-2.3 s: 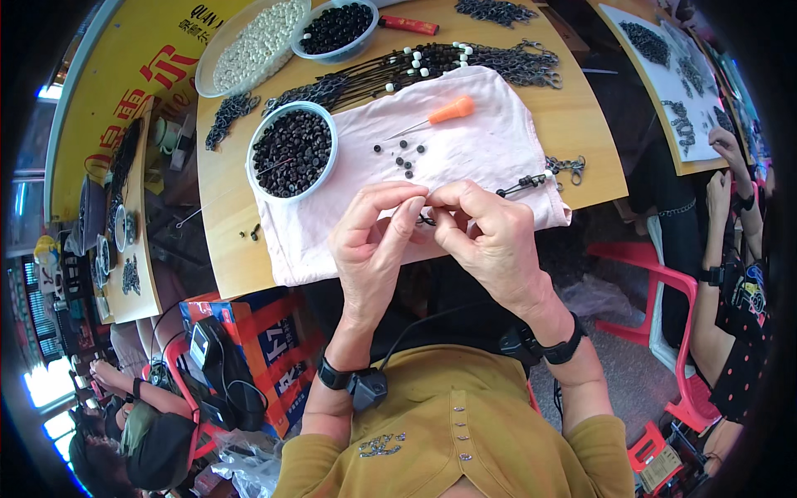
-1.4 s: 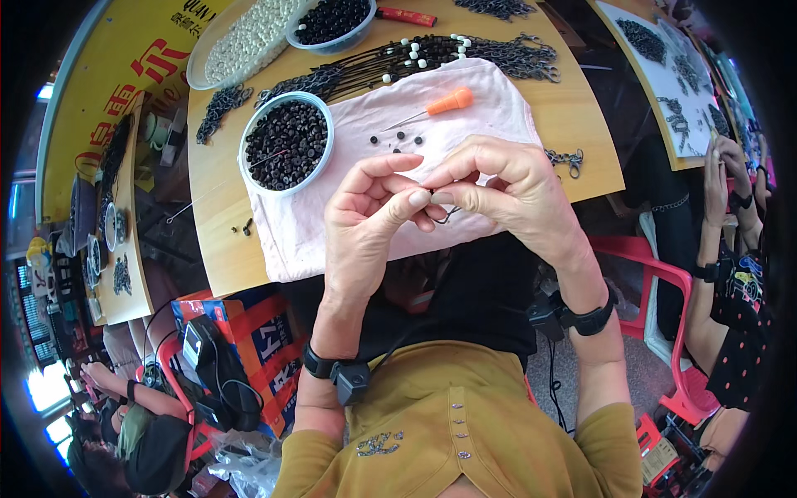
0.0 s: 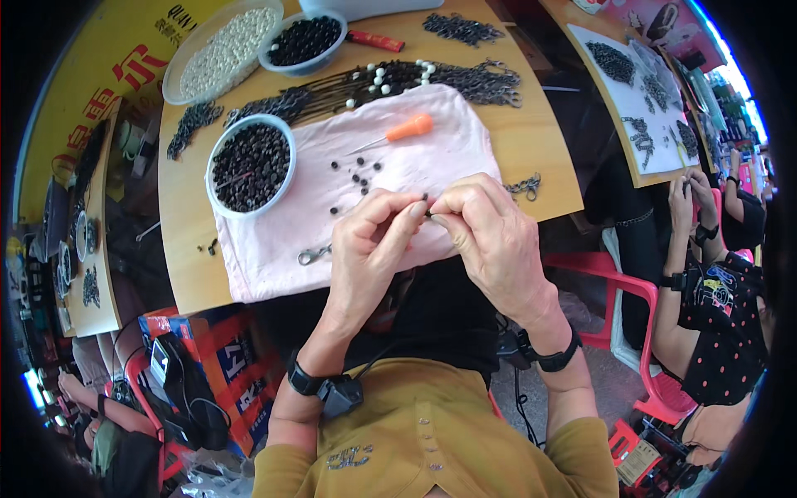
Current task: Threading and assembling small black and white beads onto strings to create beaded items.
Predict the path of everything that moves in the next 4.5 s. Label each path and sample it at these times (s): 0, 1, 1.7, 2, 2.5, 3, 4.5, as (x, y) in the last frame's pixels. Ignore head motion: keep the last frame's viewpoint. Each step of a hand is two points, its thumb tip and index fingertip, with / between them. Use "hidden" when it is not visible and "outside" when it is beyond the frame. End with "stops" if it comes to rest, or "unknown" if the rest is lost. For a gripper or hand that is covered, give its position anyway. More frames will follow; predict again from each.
beaded cord strap with chain ends: (427, 212) (422, 233) (422, 222) (407, 216) (408, 224) (414, 219) (448, 224)
left hand: (419, 210)/(426, 197) (414, 220)/(415, 214) (407, 218)/(415, 202) (400, 210)/(398, 196) (402, 209)/(402, 205) (406, 200)/(406, 195) (436, 237)/(442, 230)
right hand: (441, 214)/(449, 208) (428, 223)/(435, 212) (431, 198)/(429, 211) (425, 217)/(428, 213) (420, 208)/(428, 202) (431, 210)/(432, 194) (481, 207)/(490, 236)

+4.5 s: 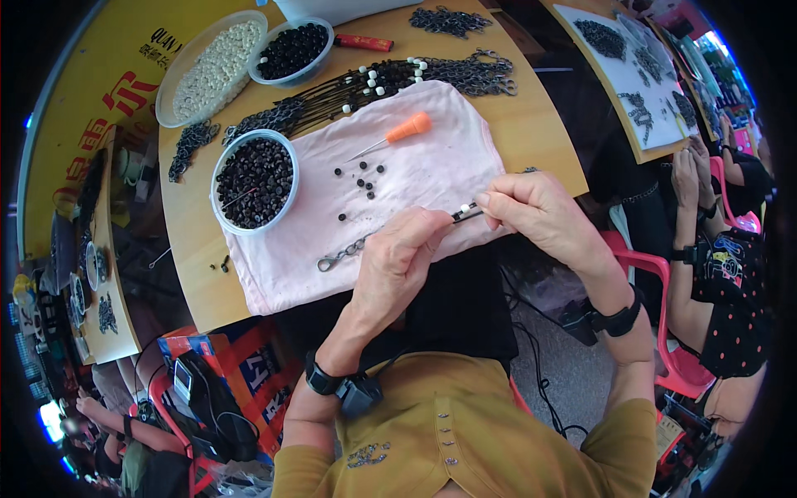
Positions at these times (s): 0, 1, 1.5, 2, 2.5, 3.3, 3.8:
beaded cord strap with chain ends: (453, 218) (415, 224) (317, 65) (349, 82) hidden hidden hidden
left hand: (443, 232)/(448, 224) (320, 282)/(321, 253) (187, 114)/(189, 106) (245, 136)/(253, 123) (175, 159)/(178, 139) (422, 251)/(425, 230) (423, 249)/(428, 230)
right hand: (485, 198)/(496, 225) (581, 159)/(577, 156) (481, 44)/(483, 49) (469, 54)/(471, 54) (480, 42)/(484, 40) outside outside

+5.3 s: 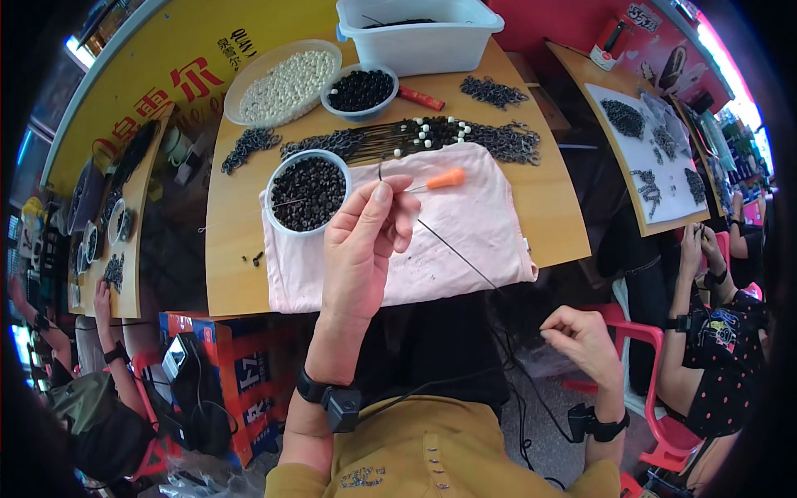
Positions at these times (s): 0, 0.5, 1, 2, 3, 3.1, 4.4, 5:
black cord: (463, 259) (460, 278) (431, 276) (426, 286) (456, 252) (456, 252) (453, 241) (453, 237)
short metal chain with clasp: hidden hidden hidden hidden (497, 81) (497, 79) (474, 213) (473, 216)
left hand: (378, 185)/(406, 178) (342, 260)/(365, 255) (422, 275)/(444, 269) (429, 254)/(434, 247) (449, 262)/(449, 261) (449, 262)/(449, 262) (442, 237)/(449, 242) (446, 234)/(450, 242)
right hand: (547, 334)/(549, 330) (583, 275)/(580, 270) (454, 250)/(445, 243) (433, 235)/(438, 241) (497, 71)/(497, 68) (499, 68)/(500, 68) (491, 207)/(493, 206) (494, 210)/(497, 209)

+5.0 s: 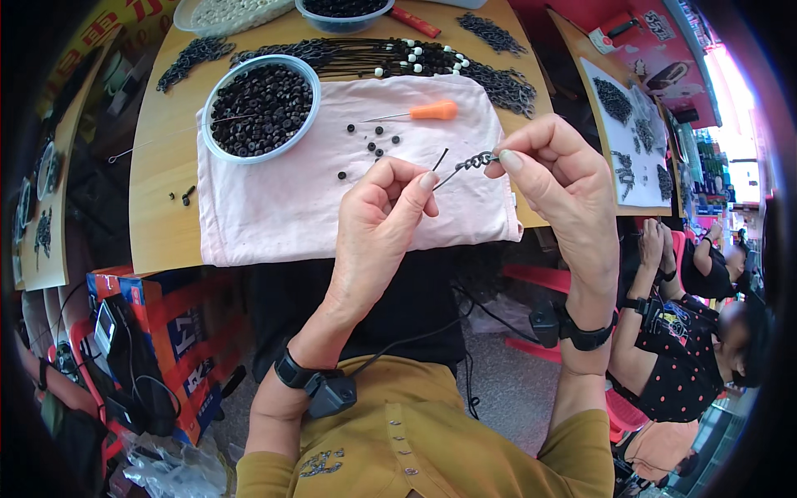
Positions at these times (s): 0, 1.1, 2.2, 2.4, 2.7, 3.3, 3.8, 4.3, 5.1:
black cord: (440, 182) (464, 153) (410, 222) (417, 228) (410, 229) (418, 239) (417, 233) (438, 238) (446, 189)
short metal chain with clasp: (478, 161) (466, 171) (449, 184) (444, 208) (442, 217) hidden hidden hidden (499, 167)
left hand: (433, 176)/(434, 187) (458, 155)/(464, 162) (417, 178)/(417, 170) (424, 195)/(420, 190) (402, 201)/(398, 191) (389, 218)/(394, 200) (385, 214)/(378, 208) (409, 206)/(396, 200) (116, 159)/(135, 132)
right hand: (508, 158)/(508, 159) (486, 150)/(476, 144) (478, 178)/(470, 172) (443, 178)/(429, 168) (415, 180)/(405, 181) (409, 204)/(412, 207) (405, 195)/(411, 194) (431, 190)/(438, 191) unknown

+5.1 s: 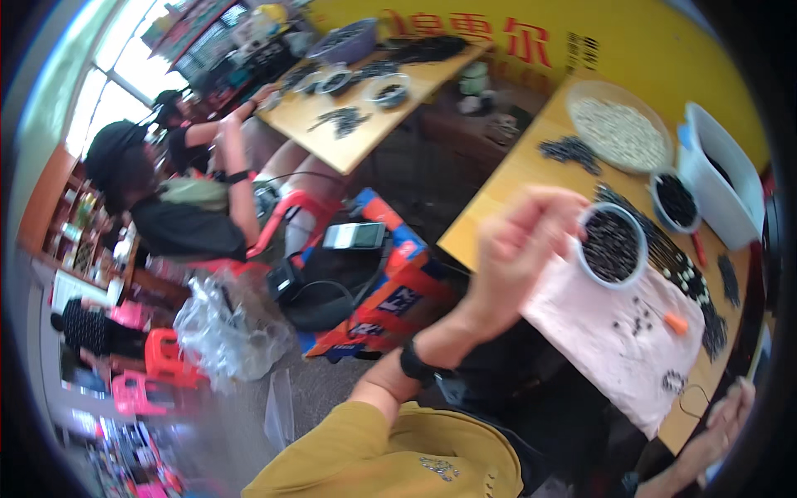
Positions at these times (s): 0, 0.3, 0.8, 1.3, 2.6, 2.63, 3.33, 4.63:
black cord: (643, 367) (648, 359) (644, 364) (642, 366) (628, 371) (628, 372) (624, 368) (667, 384)
white bead: hidden hidden hidden hidden (595, 327) (595, 329) (598, 336) (596, 343)
left hand: (568, 210)/(577, 205) (542, 131)/(545, 137) (595, 137)/(598, 133) (589, 144)/(595, 140) (587, 327)/(595, 313) (588, 328)/(596, 313) (591, 342)/(599, 321) (591, 347)/(597, 328)

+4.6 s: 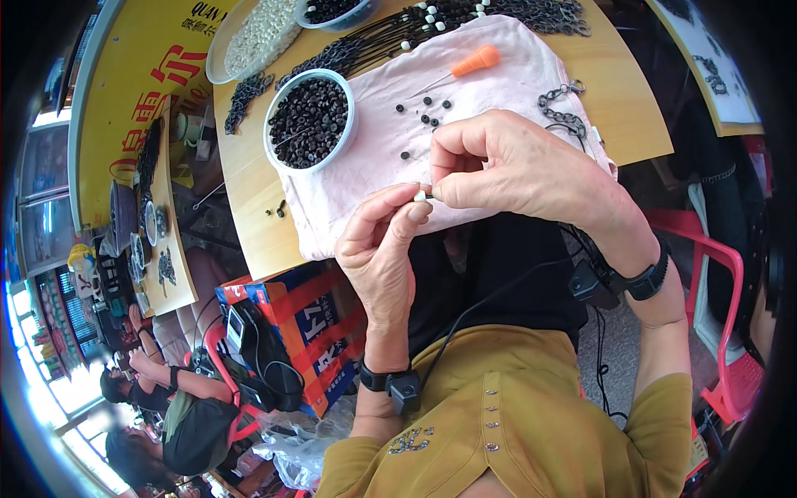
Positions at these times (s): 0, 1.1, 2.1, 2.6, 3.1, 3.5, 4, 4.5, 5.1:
black cord: (563, 128) (560, 134) (544, 140) (544, 140) (544, 141) (544, 138) (536, 139) (531, 143) (475, 194)
white bead: (421, 195) (427, 200) (439, 200) (438, 202) (438, 205) (431, 204) (429, 205) (425, 208) (421, 202)
left hand: (416, 208)/(403, 184) (426, 215)/(407, 193) (437, 215)/(421, 195) (438, 216)/(422, 196) (439, 219)/(423, 199) (432, 216)/(415, 199) (430, 218)/(414, 198) (429, 219)/(413, 200) (424, 216)/(409, 192)
right hand: (445, 194)/(454, 192) (446, 196)/(448, 197) (450, 194)/(435, 186) (454, 196)/(450, 202) (453, 200)/(451, 204) (453, 201)/(451, 200) (452, 205)/(449, 204) (445, 208)/(444, 208) (441, 202)/(441, 189)

